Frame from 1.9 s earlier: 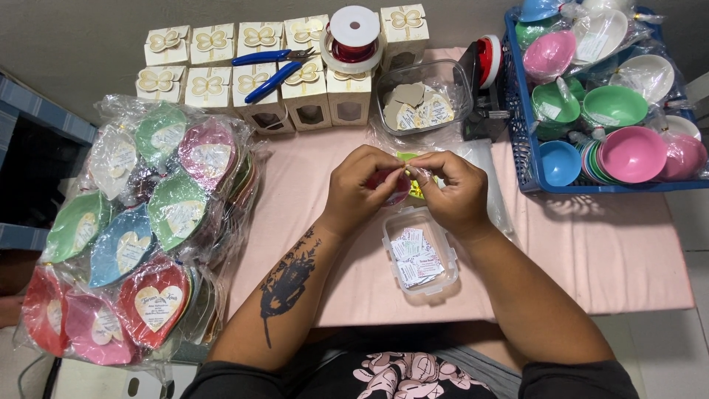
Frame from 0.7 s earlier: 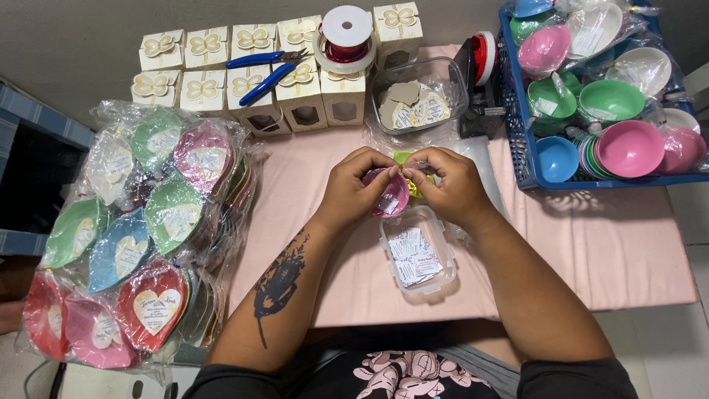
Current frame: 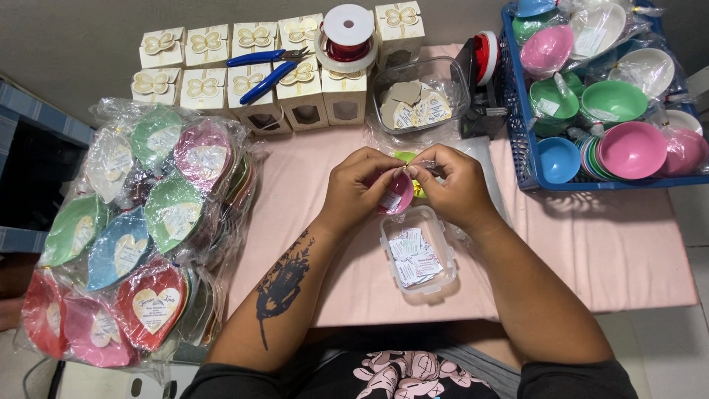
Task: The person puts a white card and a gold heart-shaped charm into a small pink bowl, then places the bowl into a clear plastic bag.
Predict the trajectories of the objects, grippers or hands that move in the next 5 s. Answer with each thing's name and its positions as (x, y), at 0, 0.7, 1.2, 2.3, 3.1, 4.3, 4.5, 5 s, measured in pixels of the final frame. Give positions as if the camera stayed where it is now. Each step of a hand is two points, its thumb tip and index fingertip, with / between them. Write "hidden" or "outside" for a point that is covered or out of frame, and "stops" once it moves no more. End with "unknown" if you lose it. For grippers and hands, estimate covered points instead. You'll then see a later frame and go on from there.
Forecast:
wrapped pink bowl with card: (394, 194) (399, 195) (397, 196) (388, 189) (409, 153) outside outside (660, 2)
left hand: (398, 170)/(404, 162) (401, 177)/(407, 168) (405, 186)/(407, 176) (391, 173)/(394, 156) (384, 167)/(384, 135) (375, 147)/(384, 134) (371, 148)/(383, 138) (369, 151)/(381, 144)
right hand: (411, 169)/(410, 164) (413, 168)/(408, 169) (414, 166)/(418, 174) (414, 168)/(408, 161) (442, 140)/(438, 146) outside outside (680, 11)/(676, 4)

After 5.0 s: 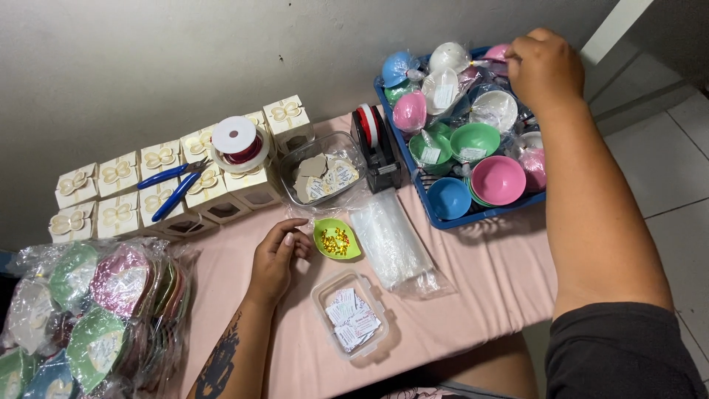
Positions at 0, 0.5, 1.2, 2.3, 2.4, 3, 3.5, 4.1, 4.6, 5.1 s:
wrapped pink bowl with card: (498, 58) (504, 82) stops
small clear plastic bag: hidden hidden hidden hidden hidden (406, 270) (409, 262) (416, 278) (475, 279) (290, 240)
left hand: (292, 235)/(305, 223) (293, 234)/(308, 223) (302, 239)/(314, 229) (321, 249)/(328, 239) (320, 250)/(328, 240) (321, 252)/(328, 242) (320, 253)/(329, 243) (320, 254)/(329, 243) (316, 254)/(324, 243) (297, 247)/(313, 250)
right hand: (516, 61)/(511, 57) (517, 57)/(512, 46) (494, 237)/(484, 235) (421, 307)/(411, 284) (425, 304)/(412, 283) (429, 272)/(425, 259) (429, 270)/(428, 275) (436, 290)/(435, 291) (525, 260)/(515, 260) (309, 225)/(298, 223)

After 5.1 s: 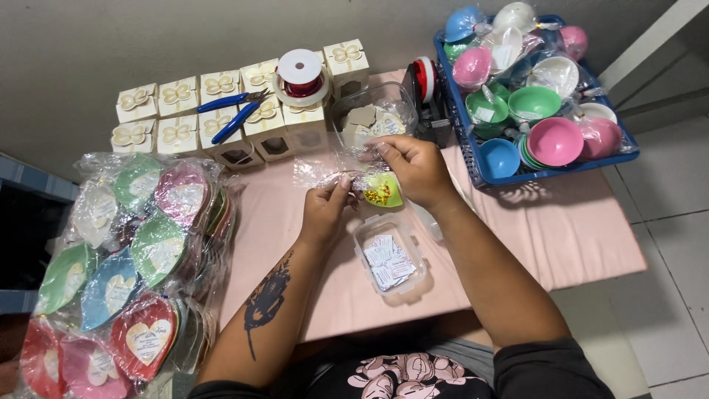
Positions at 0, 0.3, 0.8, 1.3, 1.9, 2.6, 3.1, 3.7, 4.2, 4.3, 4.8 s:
small pink bowl: (555, 142) (555, 142) (555, 142) (555, 142) (555, 142) (555, 142) (540, 138) (553, 132) (503, 147) (498, 150) (504, 154)
stack of small colored bowls: (528, 153) (528, 153) (528, 153) (528, 153) (528, 153) (528, 153) (526, 143) (535, 137) (487, 153) (482, 156) (497, 162)
small clear plastic bag: (346, 168) (357, 167) (351, 194) (351, 188) stops
left hand: (346, 181)/(359, 188) (330, 174)/(345, 179) (347, 180)/(360, 193) (343, 178)/(360, 189) (349, 180)/(361, 196) (348, 181)/(368, 189) (351, 182)/(368, 189) (352, 182)/(369, 189) (353, 179)/(366, 194) stops
right hand: (375, 148)/(363, 146) (373, 175)/(359, 145) (359, 179)/(346, 171) (452, 145)/(444, 140) (489, 133)/(499, 149) (512, 171)/(547, 99) (517, 161)/(552, 91) (526, 157)/(560, 84) (488, 175)/(502, 104) (485, 176)/(500, 102) (526, 146)/(534, 132)

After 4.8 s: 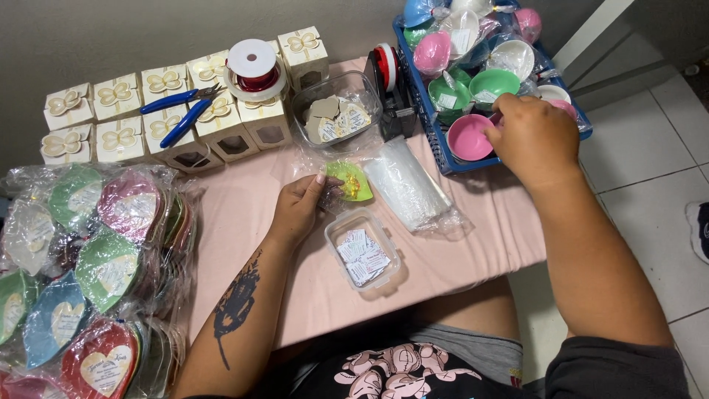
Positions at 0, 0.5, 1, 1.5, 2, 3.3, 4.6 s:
small pink bowl: (472, 137) (480, 122) (327, 163) (326, 167) (315, 168) (312, 167) (289, 173)
small clear plastic bag: (325, 183) (324, 182) (284, 162) (313, 164) (321, 165) (329, 161) (322, 157)
left hand: (323, 173)/(337, 187) (319, 175)/(339, 180) (279, 172)/(308, 169) (316, 170)/(323, 155) (323, 175)/(312, 154) (287, 174)/(302, 147) (293, 158)/(297, 150)
right hand: (492, 127)/(500, 114) (508, 116)/(506, 119) (366, 150)/(376, 156) (350, 153)/(353, 155) (347, 155)/(343, 161) (351, 155)/(356, 148) (369, 272)/(348, 258)

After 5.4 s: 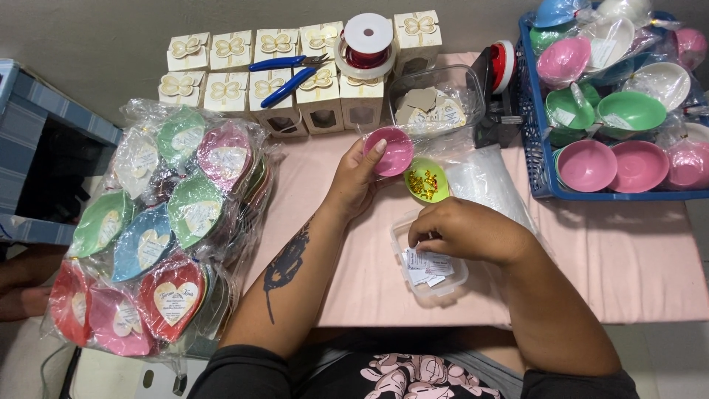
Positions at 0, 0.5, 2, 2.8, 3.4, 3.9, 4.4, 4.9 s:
small pink bowl: (388, 152) (386, 154) (385, 155) (405, 164) (402, 161) (401, 163) (410, 161) (406, 168)
small clear plastic bag: (410, 147) (409, 148) (420, 143) (416, 156) (416, 155) (416, 157) (419, 155) (420, 161)
small white printed card: hidden (411, 254) (459, 141) (426, 151) (402, 162) (406, 161) (406, 162) (400, 173)
left hand: (383, 141)/(386, 133) (381, 141)/(386, 134) (380, 144)/(383, 135) (398, 161)/(400, 149) (390, 151)/(398, 135) (395, 160)/(389, 131) (410, 176)/(379, 119) (416, 188)/(408, 136)
right hand: (416, 254)/(415, 248) (420, 247)/(412, 246) (465, 135)/(468, 129) (440, 151)/(441, 141) (439, 150)/(436, 144) (421, 160)/(425, 147) (441, 144)/(437, 144) (434, 147)/(426, 157)

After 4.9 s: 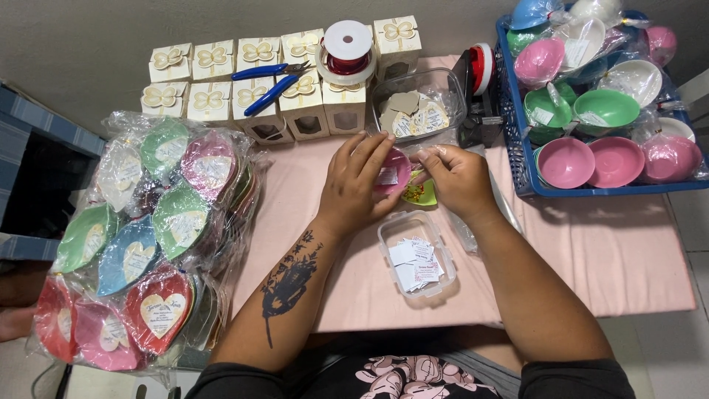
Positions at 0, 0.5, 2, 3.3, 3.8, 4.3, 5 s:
small pink bowl: (392, 171) (393, 166) (396, 159) (356, 158) (352, 159) (375, 175) (379, 186)
small clear plastic bag: (405, 164) (403, 161) (405, 154) (354, 143) (353, 146) (382, 163) (392, 177)
left hand: (404, 190)/(393, 139) (409, 192)/(380, 128) (399, 186)/(370, 123) (339, 149)/(360, 127) (334, 150)/(360, 132) (364, 163)/(392, 157) (397, 193)/(401, 158)
right hand: (419, 149)/(411, 159) (415, 159)/(416, 153) (423, 148)/(420, 160) (381, 204)/(370, 164) (392, 192)/(379, 161) (387, 195)/(379, 163) (389, 180)/(390, 174)

